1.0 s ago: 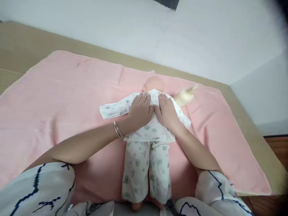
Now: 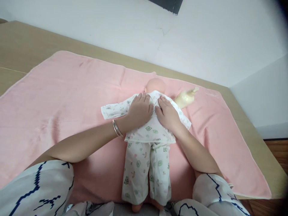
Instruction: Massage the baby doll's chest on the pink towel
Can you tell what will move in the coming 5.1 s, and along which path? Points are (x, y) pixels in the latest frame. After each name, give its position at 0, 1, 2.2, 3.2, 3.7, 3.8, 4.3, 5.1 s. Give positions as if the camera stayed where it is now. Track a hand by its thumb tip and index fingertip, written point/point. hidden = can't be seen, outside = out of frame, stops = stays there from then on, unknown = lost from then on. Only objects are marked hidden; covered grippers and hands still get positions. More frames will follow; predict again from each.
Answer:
right hand: (157, 106)/(156, 99) (153, 111)/(155, 100) (155, 105)/(155, 96) (155, 112)/(153, 102) (155, 108)/(156, 99) (154, 113)/(155, 102) (158, 102)/(156, 96) (158, 108)/(157, 97)

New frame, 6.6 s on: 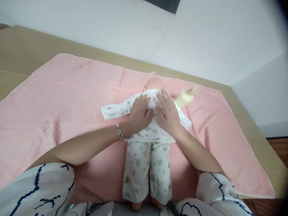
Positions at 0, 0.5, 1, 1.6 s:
baby doll in white patterned pajamas: (150, 131) (147, 130) (147, 125) (147, 124)
left hand: (150, 109)/(151, 98) (149, 107)/(150, 98) (149, 99)/(151, 93) (171, 81)/(177, 83)
right hand: (158, 106)/(154, 94) (153, 106)/(150, 98) (155, 104)/(154, 91) (183, 88)/(180, 82)

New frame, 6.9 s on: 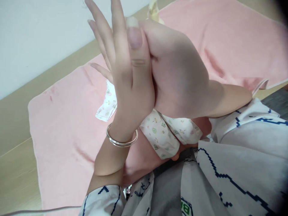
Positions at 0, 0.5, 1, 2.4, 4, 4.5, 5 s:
baby doll in white patterned pajamas: (153, 114) (153, 114) hidden (153, 103) (152, 104) (149, 98) (145, 92)

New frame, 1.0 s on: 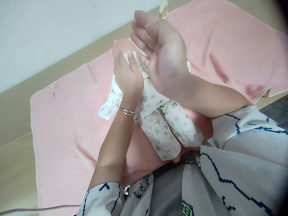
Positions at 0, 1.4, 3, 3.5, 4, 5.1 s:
baby doll in white patterned pajamas: hidden (155, 104) (154, 105) (151, 99) (148, 93) (149, 103)
right hand: (144, 35)/(137, 28) (139, 83)/(128, 75) (141, 91)/(131, 73) unknown

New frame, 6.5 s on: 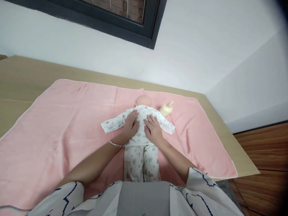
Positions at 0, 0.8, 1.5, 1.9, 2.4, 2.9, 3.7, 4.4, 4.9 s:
left hand: (138, 122)/(139, 114) (137, 122)/(140, 114) (143, 115)/(142, 108) (144, 122)/(143, 115) (142, 115)/(141, 109) (143, 117)/(142, 111) (144, 121)/(142, 115) (144, 119)/(144, 112) (146, 126)/(148, 118)
right hand: (146, 126)/(143, 121) (146, 117)/(148, 109) (146, 122)/(146, 115) (147, 114)/(149, 108) (147, 116)/(147, 113) (147, 116)/(148, 109) (149, 115)/(148, 111) (148, 118)/(148, 112) (149, 115)/(147, 111)

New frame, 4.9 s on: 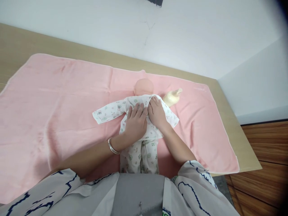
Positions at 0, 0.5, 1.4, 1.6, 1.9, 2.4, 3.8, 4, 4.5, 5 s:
left hand: (145, 119)/(147, 108) (139, 112)/(141, 101) (136, 104)/(134, 95) (143, 115)/(141, 103) (137, 106)/(136, 97) (142, 113)/(141, 104) (138, 108)/(138, 98) (139, 107)/(138, 98) (138, 107)/(140, 98) (138, 106)/(141, 104)
right hand: (150, 105)/(147, 100) (147, 107)/(149, 98) (144, 116)/(147, 104) (147, 110)/(149, 98) (145, 116)/(148, 100) (148, 108)/(149, 99) (154, 103)/(152, 95) (152, 106)/(150, 95) (145, 109)/(143, 99) (146, 138)/(141, 125)

